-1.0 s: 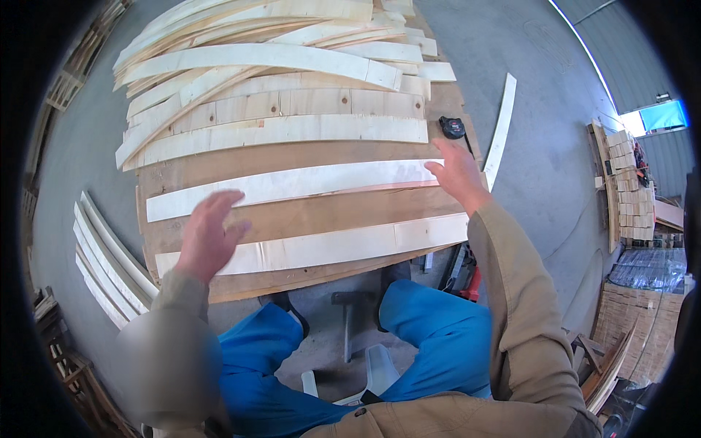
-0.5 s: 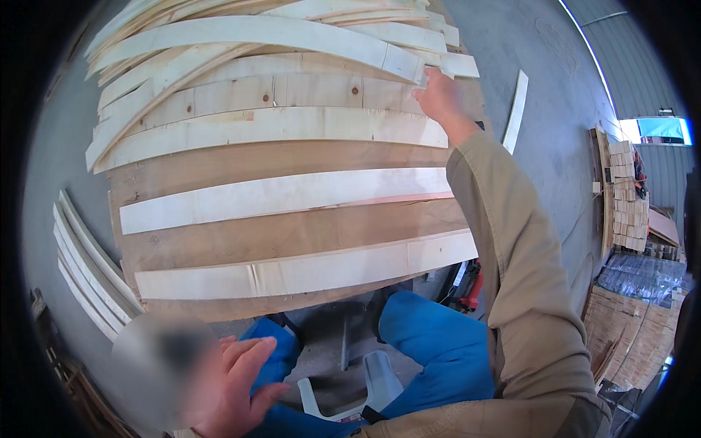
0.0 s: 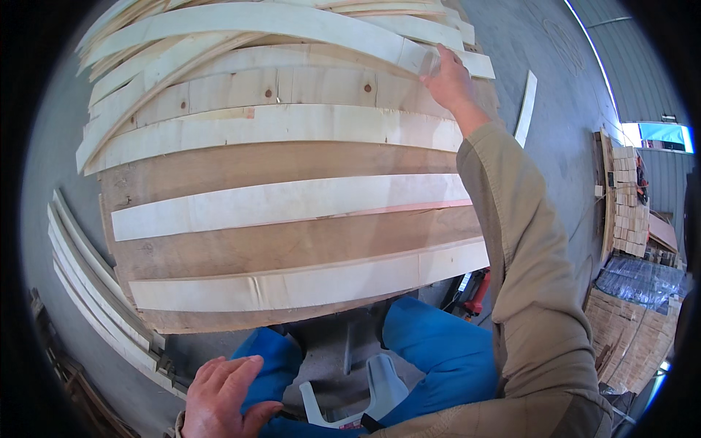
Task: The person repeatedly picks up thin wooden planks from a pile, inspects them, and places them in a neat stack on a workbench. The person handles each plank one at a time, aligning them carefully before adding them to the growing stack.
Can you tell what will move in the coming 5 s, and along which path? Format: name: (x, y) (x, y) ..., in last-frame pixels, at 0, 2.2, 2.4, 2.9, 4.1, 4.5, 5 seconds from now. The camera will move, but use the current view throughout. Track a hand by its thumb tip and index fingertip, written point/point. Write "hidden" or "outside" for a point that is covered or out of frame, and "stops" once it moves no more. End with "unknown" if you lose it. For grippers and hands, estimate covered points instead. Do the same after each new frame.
curved pale wooden plank: (261, 18) outside outside (333, 343) (389, 278) (396, 276) (396, 280)
left hand: (274, 405)/(257, 360) (294, 215)/(294, 208) (300, 235)/(297, 229) (288, 288)/(285, 273) (262, 299)/(266, 258) (263, 298)/(269, 260) (262, 295)/(267, 269)
right hand: (422, 76)/(440, 48) (582, 333)/(589, 334) (576, 311)/(583, 305) (526, 246)/(526, 236) (502, 234)/(504, 226) stops

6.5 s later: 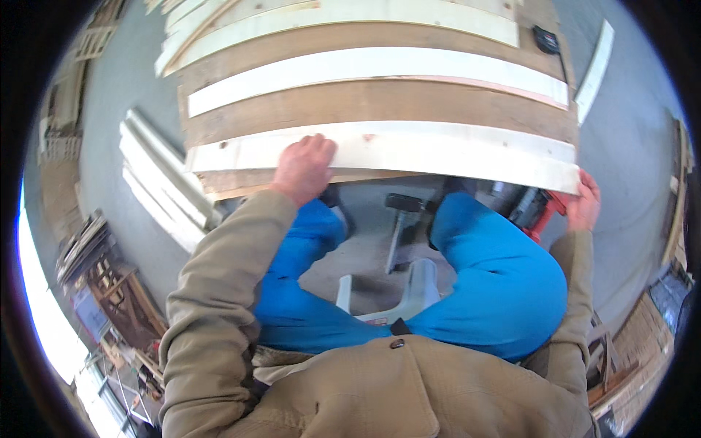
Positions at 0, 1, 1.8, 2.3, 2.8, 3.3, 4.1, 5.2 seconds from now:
curved pale wooden plank: (383, 150) (408, 155) (404, 145) (412, 143) (412, 140) (425, 140) (412, 141) (389, 141)
left hand: (328, 167)/(329, 154) (321, 169)/(330, 132) (319, 146)/(322, 132) (323, 150)/(324, 127) (317, 161)/(326, 121) (319, 158)/(329, 121) (318, 160)/(323, 124) (331, 163)/(332, 122)
right hand: (578, 185)/(582, 173) (577, 184)/(584, 175) (586, 172)/(585, 164) (572, 159)/(575, 153) (569, 153)/(573, 150) (566, 155)/(570, 154) (566, 159)/(564, 153) (563, 160)/(569, 161)

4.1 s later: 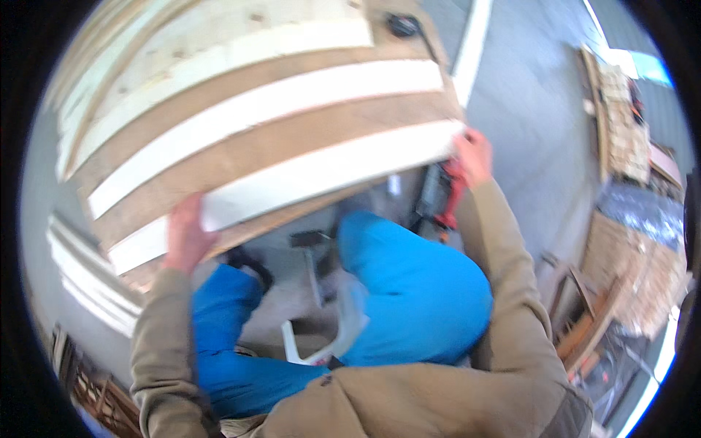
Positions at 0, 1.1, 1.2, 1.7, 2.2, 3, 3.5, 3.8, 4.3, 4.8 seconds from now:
curved pale wooden plank: (287, 182) (264, 191) (261, 192) (243, 216) stops
bunch of knotty curved planks: (151, 26) (151, 26) (151, 26) (151, 26) (151, 26) (176, 16) (152, 22) stops
left hand: (210, 230)/(202, 194) (222, 230)/(209, 190) (226, 230)/(208, 187) (198, 184)/(174, 151) (181, 124)/(162, 105) (189, 133)/(171, 110) (196, 134)/(177, 112) (201, 131)/(184, 112) (202, 127)/(187, 108) (195, 124)/(177, 104)
right hand: (457, 136)/(455, 130) (456, 138)/(463, 136) (459, 140)/(471, 136) (456, 83)/(466, 76) (342, 5)/outside outside outside unknown

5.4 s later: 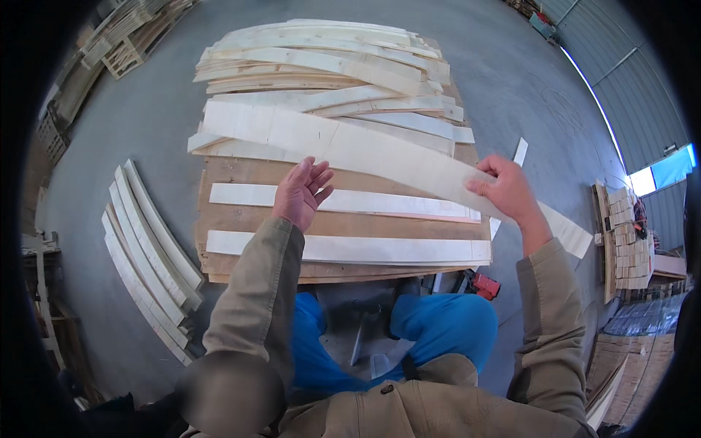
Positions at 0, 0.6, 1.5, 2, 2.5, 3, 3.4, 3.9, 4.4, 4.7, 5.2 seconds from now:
curved pale plank with rough edge: (389, 155) (364, 200) (395, 208) (385, 188) (362, 183) (355, 191) (364, 194) (361, 190) (357, 201) (361, 194) (374, 188)
left hand: (306, 164)/(315, 161) (301, 194)/(303, 188) (297, 198)/(308, 190) (269, 194)/(278, 179) (263, 195)/(273, 182) (273, 195)/(288, 184) (267, 194)/(275, 187) (267, 193)/(275, 187) (260, 228)/(268, 194) (254, 196)/(268, 173) (264, 198)/(264, 182)
right hand: (469, 184)/(476, 175) (454, 243)/(460, 236) (460, 242)/(462, 238) (471, 232)/(474, 210) (525, 220)/(519, 217) (531, 220)/(524, 219) (535, 220)/(529, 219) (536, 222)/(530, 220) (546, 227)/(529, 222) (541, 232)/(536, 218) (538, 230)/(537, 224)

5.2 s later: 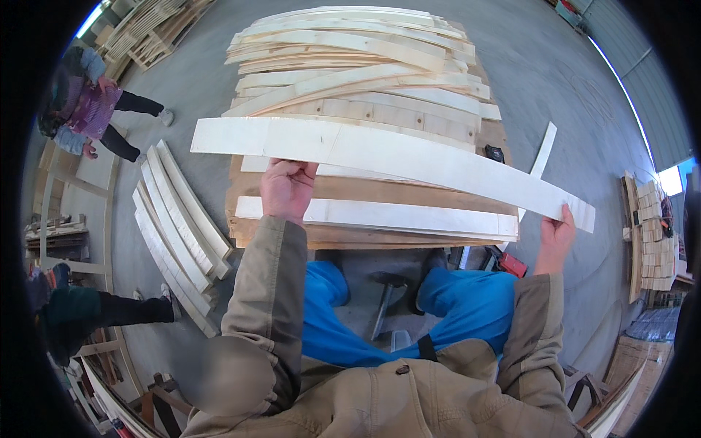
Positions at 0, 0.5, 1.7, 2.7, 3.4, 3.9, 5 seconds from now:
curved pale plank with rough edge: (400, 153) (407, 155) (397, 160) (427, 165) (367, 181) (369, 186) (380, 219)
left hand: (292, 153)/(293, 139) (322, 153)/(318, 150) (324, 149)/(320, 147) (290, 159)/(294, 159) (279, 204)/(275, 195) (272, 211)/(276, 202) (276, 217)/(279, 208)
right hand: (564, 205)/(563, 199) (564, 203)/(564, 199) (570, 203)/(567, 193) (545, 198)/(543, 187) (532, 177)/(528, 174) (560, 211)/(555, 202) (576, 241)/(571, 226)

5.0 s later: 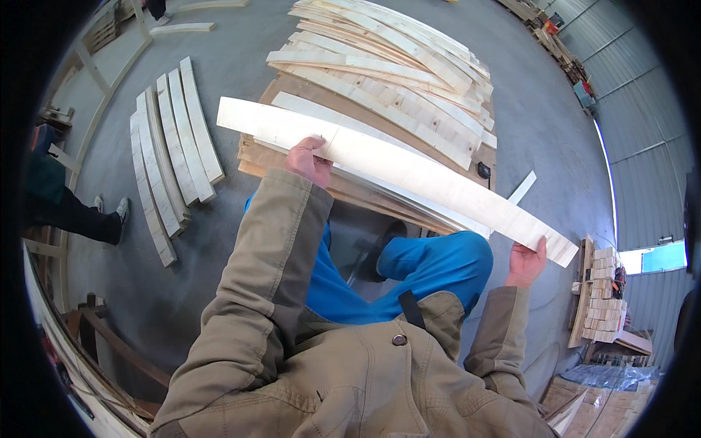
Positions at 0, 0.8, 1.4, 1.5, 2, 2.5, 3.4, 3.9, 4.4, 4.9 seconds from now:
curved pale plank with rough edge: (405, 169) (384, 157) (377, 148) (378, 149) (378, 143) (371, 157) (391, 163) (391, 184) (393, 201) (394, 197)
left hand: (319, 137)/(322, 132) (320, 131)/(325, 125) (326, 132)/(319, 120) (328, 134)/(321, 120) (321, 133)/(326, 111) (334, 141)/(338, 117) (319, 139)/(319, 138) (312, 155)/(315, 154) (302, 166)/(305, 167) (290, 161)/(293, 162)
right hand: (544, 239)/(541, 228) (536, 235)/(530, 224) (526, 232)/(522, 225) (524, 231)/(521, 225) (519, 231)/(515, 227) (525, 234)/(515, 231) (509, 228)/(504, 230) (482, 240)/(477, 243) (464, 247)/(461, 247) (461, 231)/(454, 231)

